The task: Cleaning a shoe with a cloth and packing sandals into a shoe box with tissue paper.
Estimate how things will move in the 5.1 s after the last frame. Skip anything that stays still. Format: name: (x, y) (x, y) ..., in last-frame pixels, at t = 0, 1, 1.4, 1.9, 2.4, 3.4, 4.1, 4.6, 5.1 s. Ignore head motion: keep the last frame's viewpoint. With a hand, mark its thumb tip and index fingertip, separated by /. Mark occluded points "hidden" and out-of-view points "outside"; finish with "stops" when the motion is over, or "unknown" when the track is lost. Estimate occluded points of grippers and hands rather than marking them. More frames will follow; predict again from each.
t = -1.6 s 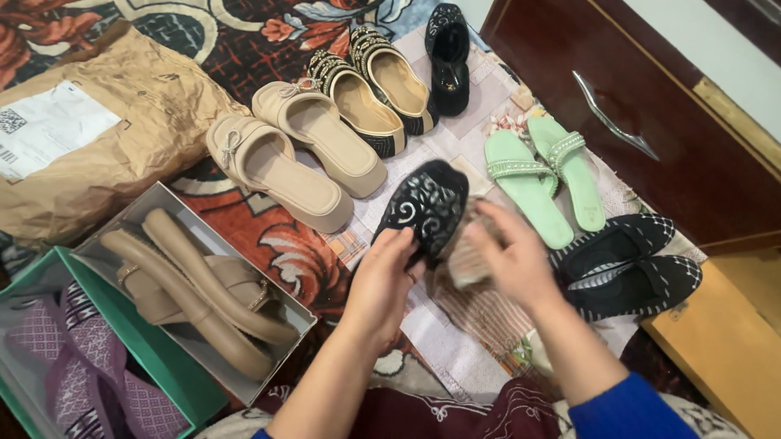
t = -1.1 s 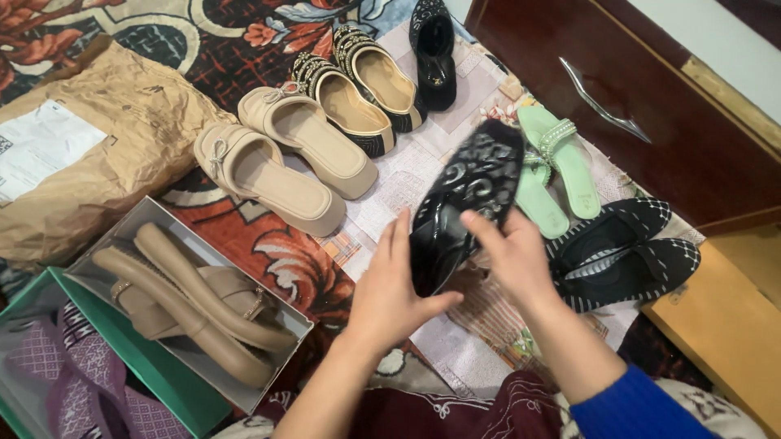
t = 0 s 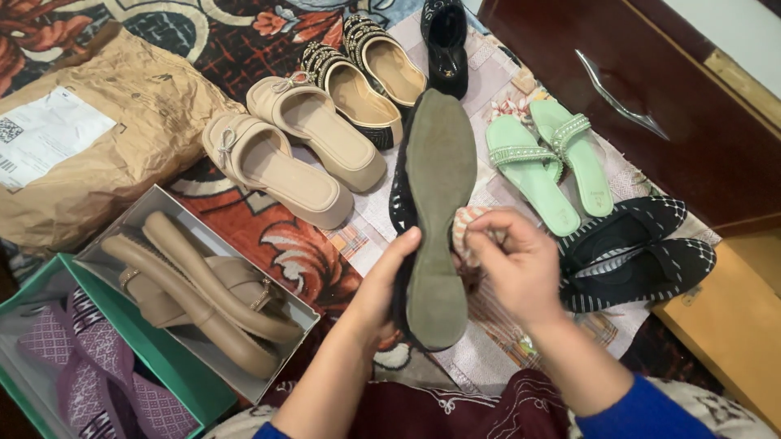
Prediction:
black patterned shoe: (433, 217) (429, 221) (433, 225) (441, 225) (441, 225) (424, 218) (437, 221) (439, 220) (389, 181)
pink striped cloth: (476, 254) (477, 251) (484, 247) (487, 252) (487, 252) (466, 249) (482, 256) (502, 230) (468, 264)
left hand: (422, 232)/(449, 246) (415, 228)/(442, 243) (419, 233)/(446, 249) (425, 231)/(448, 250) (429, 231)/(452, 247) (410, 220)/(440, 233) (434, 234)/(458, 249) (463, 259)/(451, 236) (430, 233)/(376, 210)
right hand: (469, 235)/(472, 225) (468, 228)/(469, 220) (471, 230)/(475, 220) (489, 219)/(492, 208) (491, 222)/(495, 209) (454, 244)/(461, 232) (475, 233)/(478, 218) (538, 179)/(550, 168) (394, 308)/(418, 225)

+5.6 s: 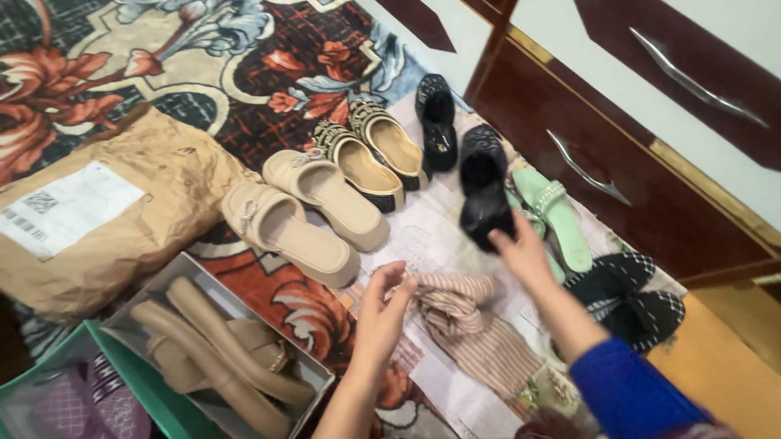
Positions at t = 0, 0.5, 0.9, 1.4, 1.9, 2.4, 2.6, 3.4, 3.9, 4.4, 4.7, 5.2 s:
black patterned shoe: (484, 185) (480, 161) stops
pink striped cloth: (470, 327) (470, 327) (516, 309) outside outside stops
yellow shoe box: hidden hidden hidden outside outside outside outside outside outside outside (568, 312) (476, 284)
shiny silver box: hidden hidden hidden outside outside (737, 337) stops
left hand: (411, 280)/(408, 266) (401, 276)/(403, 266) (396, 294)/(392, 278) (588, 314)/(567, 270) outside outside outside outside outside (395, 332)/(393, 315) (366, 296)/(382, 272) (405, 311)/(403, 288)
right hand: (493, 232)/(504, 206) (429, 305)/(445, 239) (530, 298)/(502, 278) outside outside outside outside outside outside outside (639, 272)/(649, 285) (532, 259)/(537, 276)

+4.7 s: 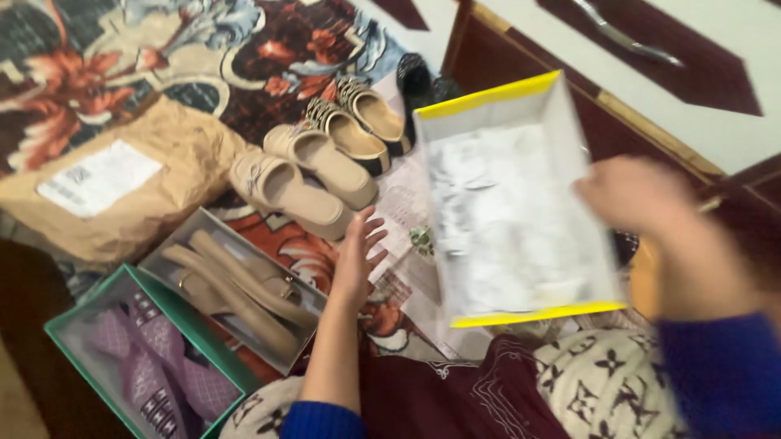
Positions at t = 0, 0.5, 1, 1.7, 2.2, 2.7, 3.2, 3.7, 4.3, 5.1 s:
yellow shoe box: (515, 205) (446, 198) (447, 236) (442, 237) (442, 234) (444, 239) stops
large white tissue paper sheet: (519, 226) (519, 226) (519, 226) (451, 269) (461, 249) (488, 226) (478, 214) (481, 203) (471, 229) (512, 200)
left hand: (359, 217)/(373, 209) (392, 229)/(391, 219) (410, 276)/(393, 249) (407, 269)/(390, 242) (420, 252)/(411, 229) (424, 268)/(421, 246) (451, 282)/(437, 238) (424, 254)/(424, 220) (417, 255)/(418, 220) (408, 252)/(417, 230)
right hand: (580, 183)/(594, 198) (502, 194)/(509, 211) (485, 222)/(496, 230) (476, 263)/(467, 254) (489, 219)/(494, 220) (531, 186)/(531, 182) (516, 190)/(516, 193) (520, 183)/(520, 186) (466, 230)/(467, 212) (520, 179)/(522, 171)

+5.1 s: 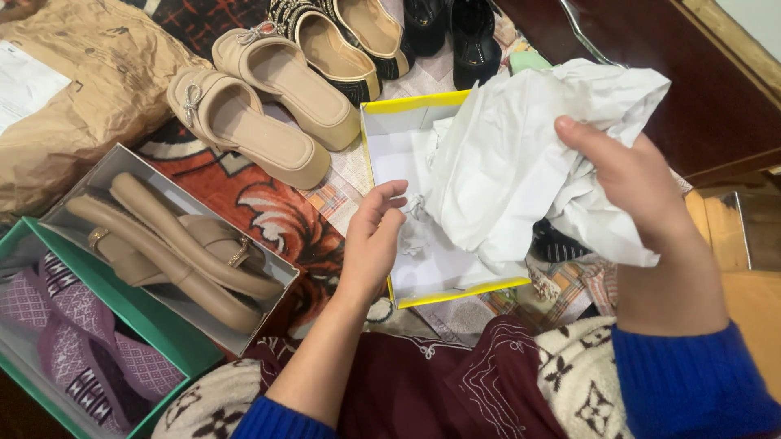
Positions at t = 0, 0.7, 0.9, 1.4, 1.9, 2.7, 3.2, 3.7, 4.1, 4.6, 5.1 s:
yellow shoe box: (442, 199) (442, 199) (442, 199) (442, 199) (442, 199) (442, 199) (442, 199) (442, 199) (442, 199) (446, 202) (459, 132)
large white tissue paper sheet: (543, 159) (478, 168) (468, 172) (456, 141) (530, 134) (467, 140) (586, 136) (581, 158) stops
crumpled white tissue wad: (430, 146) (430, 146) (430, 146) (430, 146) (430, 146) (430, 146) (430, 146) (429, 152) (493, 137) (542, 133) (542, 133)
crumpled white tissue wad: (415, 232) (415, 232) (415, 232) (415, 232) (415, 232) (415, 232) (415, 232) (356, 209) (377, 208) (311, 119) (225, 107)
left hand: (394, 217)/(408, 187) (485, 276)/(426, 175) (482, 256)/(403, 165) (414, 207)/(425, 204) (348, 194)/(346, 161) (461, 257)/(464, 197) (462, 260)/(456, 247) (466, 259)/(414, 241) (472, 244)/(425, 220) (352, 159)/(325, 136) (259, 158)/(224, 120)
right hand: (560, 126)/(561, 112) (472, 198)/(488, 144) (446, 233)/(456, 157) (467, 194)/(459, 177) (662, 92)/(659, 83) (504, 140)/(495, 112) (597, 181)/(650, 120) (447, 172)/(438, 132) (537, 154)/(541, 134) (436, 310)/(429, 274) (478, 207)/(492, 179)

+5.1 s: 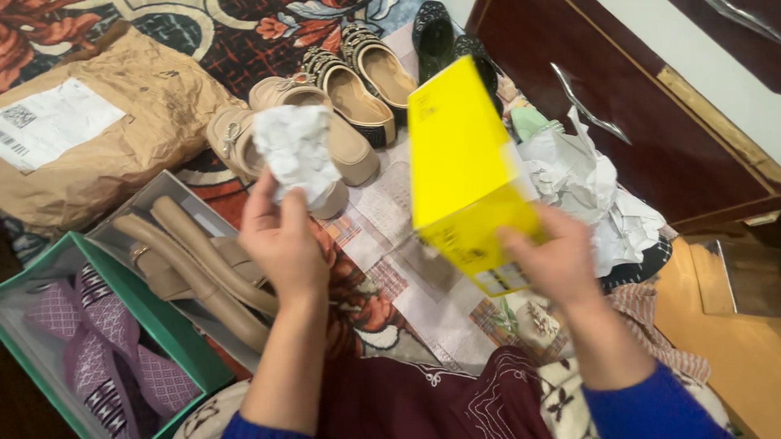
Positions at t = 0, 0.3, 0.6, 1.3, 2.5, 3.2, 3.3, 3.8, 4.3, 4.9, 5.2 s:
pink striped cloth: (653, 323) (653, 323) (653, 323) (653, 323) (653, 323) (653, 323) (653, 323) (653, 323) (653, 323) (711, 332) outside
yellow shoe box: (470, 177) (544, 166) (526, 166) (530, 151) (533, 169) (446, 213) stops
crumpled white tissue wad: (297, 152) (322, 161) (330, 167) (330, 164) (329, 169) (330, 178) (341, 173) (517, 202) (565, 207) stops
left hand: (300, 192)/(275, 159) (323, 191)/(313, 166) (328, 195)/(323, 168) (325, 192)/(317, 169) (322, 196)/(314, 173) (319, 202)/(313, 185) (332, 203)/(325, 181) (438, 250)/(436, 210) (447, 255)/(425, 265) (471, 252)/(468, 206) (432, 258)/(426, 204)
right hand: (487, 243)/(499, 219) (660, 159)/(621, 165) (639, 158)/(595, 176) (648, 151)/(598, 133) (666, 143)/(615, 164) (414, 318)/(414, 305) (419, 294)/(432, 271) (553, 202)/(538, 186) (683, 231)/(696, 253) (671, 301)/(676, 287) (772, 197)/outside

